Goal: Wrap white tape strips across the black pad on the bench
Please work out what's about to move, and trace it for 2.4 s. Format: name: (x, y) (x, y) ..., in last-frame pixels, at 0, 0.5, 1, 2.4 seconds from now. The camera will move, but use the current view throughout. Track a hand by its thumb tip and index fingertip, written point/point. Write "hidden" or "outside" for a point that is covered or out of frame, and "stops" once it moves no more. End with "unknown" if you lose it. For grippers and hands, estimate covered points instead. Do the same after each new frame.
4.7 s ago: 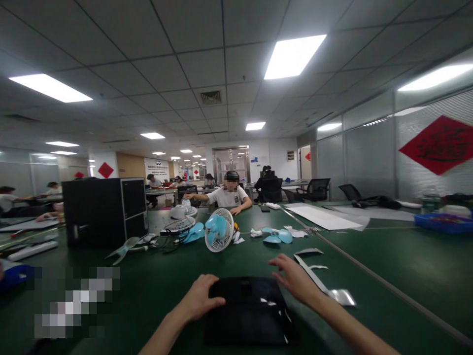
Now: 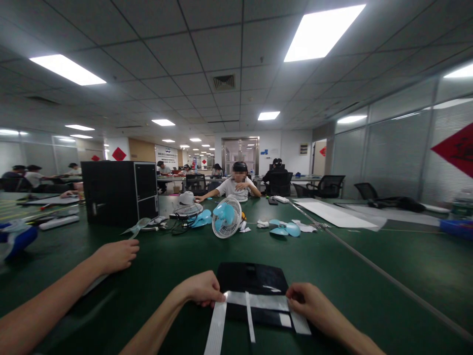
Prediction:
left hand: (220, 287)/(213, 289) (222, 303)/(221, 298) (233, 301)/(240, 305) (231, 301)/(235, 304)
right hand: (288, 299)/(285, 303) (289, 301)/(285, 302) (280, 301)/(269, 304) (285, 299)/(275, 303)

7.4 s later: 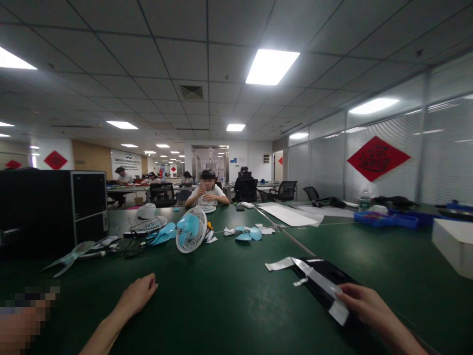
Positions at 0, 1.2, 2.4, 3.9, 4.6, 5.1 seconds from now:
black plastic pad: (332, 291) (334, 291) (346, 276) (205, 317) stops
joined white tape strips: hidden (286, 286) (286, 286) (286, 286) (283, 283) (287, 270)
left hand: (156, 284)/(153, 291) (155, 285)/(153, 290) (156, 285)/(154, 290) (178, 313)/(183, 286) (177, 318)/(183, 287) (176, 319)/(183, 286)

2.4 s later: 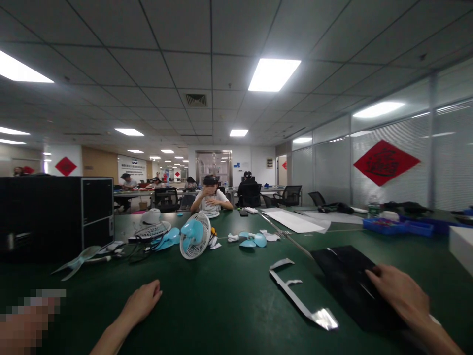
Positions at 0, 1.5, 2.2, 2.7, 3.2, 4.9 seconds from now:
black plastic pad: (356, 287) (209, 327) (212, 328) stops
joined white tape strips: (291, 295) (291, 295) (289, 292) (293, 279) (244, 258) (217, 337)
left hand: (159, 292)/(157, 298) (181, 323)/(186, 294) (180, 328)/(186, 295) (180, 329)/(186, 293) (177, 274)/(181, 271) unknown
right hand: (368, 268)/(371, 277) (215, 303)/(211, 291) (306, 315)/(306, 310) (313, 296)/(309, 295) (272, 270)/(267, 273) (250, 328)/(246, 330)

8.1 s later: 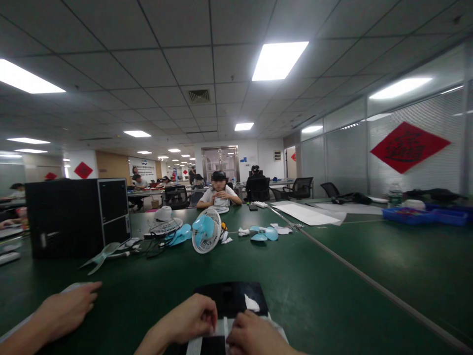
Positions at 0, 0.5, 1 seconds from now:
left hand: (213, 330)/(215, 329) (211, 330)/(212, 328) (201, 332)/(201, 323)
right hand: (230, 354)/(229, 346) (255, 327)/(245, 331) (274, 328)/(262, 332)

